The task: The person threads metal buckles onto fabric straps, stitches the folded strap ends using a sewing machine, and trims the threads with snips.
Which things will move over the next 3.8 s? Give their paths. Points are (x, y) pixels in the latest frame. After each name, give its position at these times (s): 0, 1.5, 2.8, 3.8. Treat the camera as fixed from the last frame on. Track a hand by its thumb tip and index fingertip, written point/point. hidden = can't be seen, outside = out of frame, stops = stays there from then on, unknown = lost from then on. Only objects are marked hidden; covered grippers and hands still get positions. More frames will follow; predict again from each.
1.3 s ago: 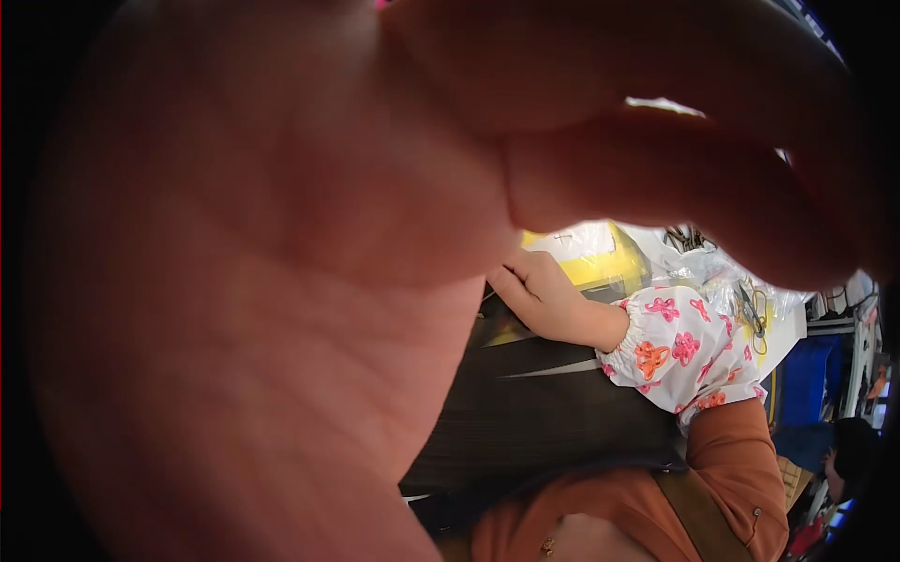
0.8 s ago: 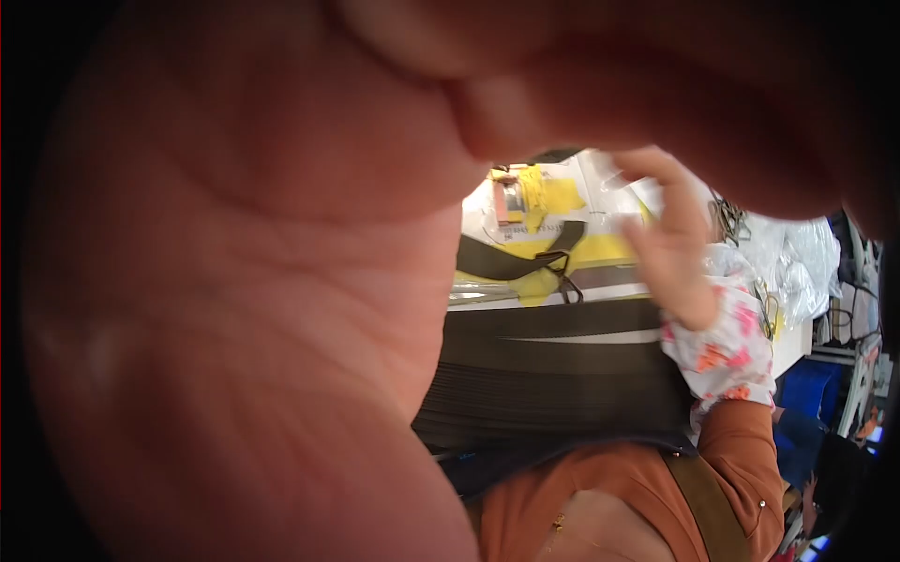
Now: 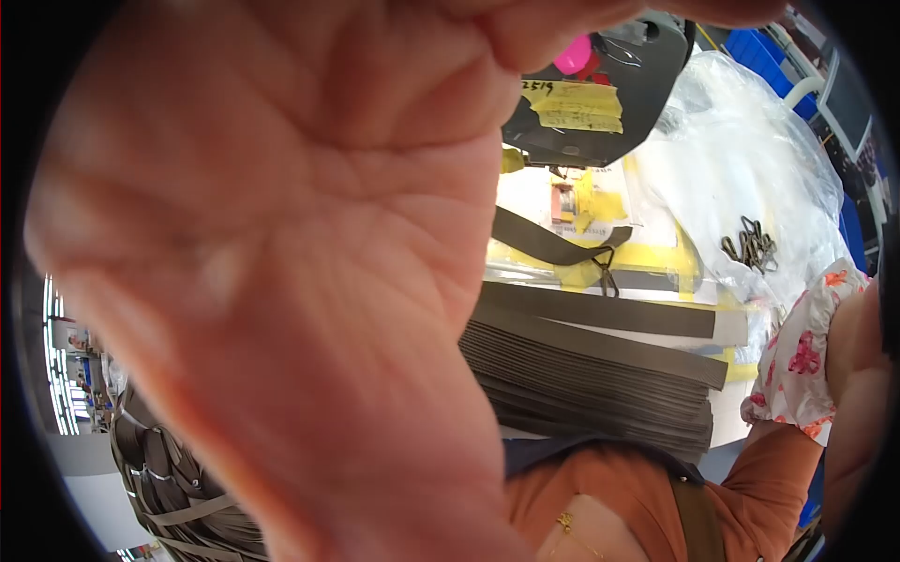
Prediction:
olive fabric strap with metal buckle: (520, 233) hidden hidden (411, 233)

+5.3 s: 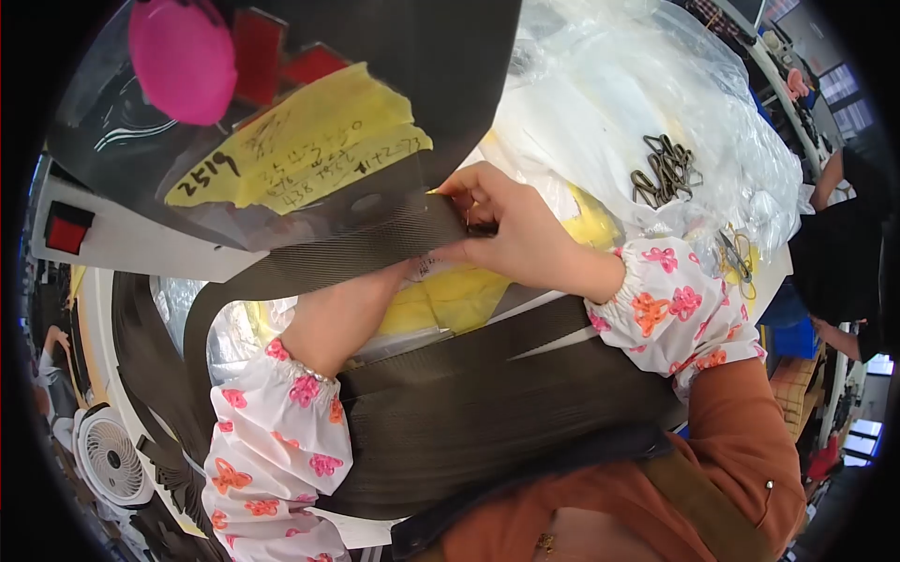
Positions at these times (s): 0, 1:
olive fabric strap with metal buckle: (309, 264) (346, 259)
left hand: (391, 262)/(408, 239) (413, 265)/(418, 239)

